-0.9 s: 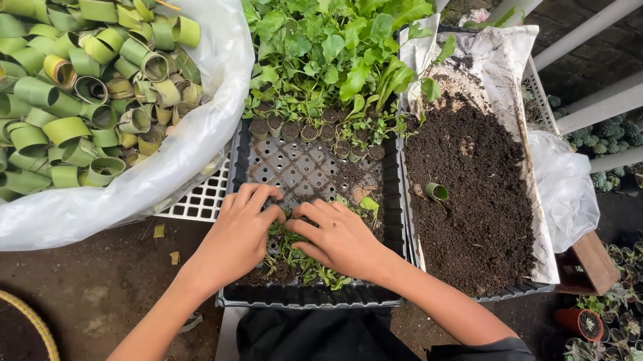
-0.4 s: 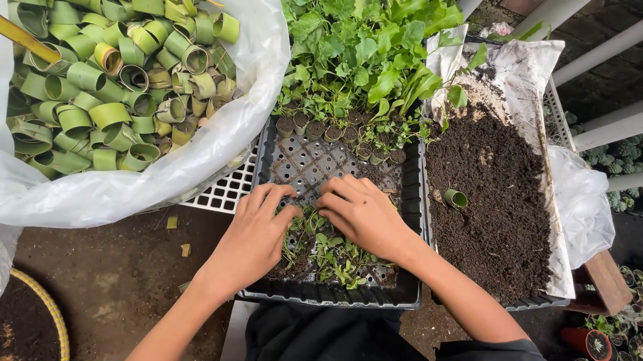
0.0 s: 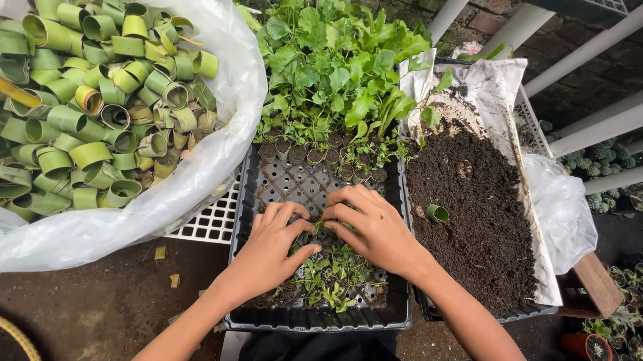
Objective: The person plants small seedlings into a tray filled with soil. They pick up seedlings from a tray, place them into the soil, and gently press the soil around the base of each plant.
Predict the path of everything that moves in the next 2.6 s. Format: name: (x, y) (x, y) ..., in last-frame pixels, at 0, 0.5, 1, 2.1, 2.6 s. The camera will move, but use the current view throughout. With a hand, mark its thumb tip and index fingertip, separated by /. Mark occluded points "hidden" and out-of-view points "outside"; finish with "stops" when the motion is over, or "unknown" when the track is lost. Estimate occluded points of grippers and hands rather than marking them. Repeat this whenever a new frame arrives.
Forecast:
small green seedling: (318, 228) (352, 196) (396, 195) (386, 174) (383, 174)
left hand: (318, 247)/(312, 237) (348, 212)/(354, 216) (396, 202)/(399, 205) (382, 176)/(392, 171) (382, 176)/(389, 170)
right hand: (326, 224)/(327, 217) (354, 234)/(355, 217) (391, 218)/(387, 224) (385, 202)/(395, 192) (386, 214)/(384, 205)

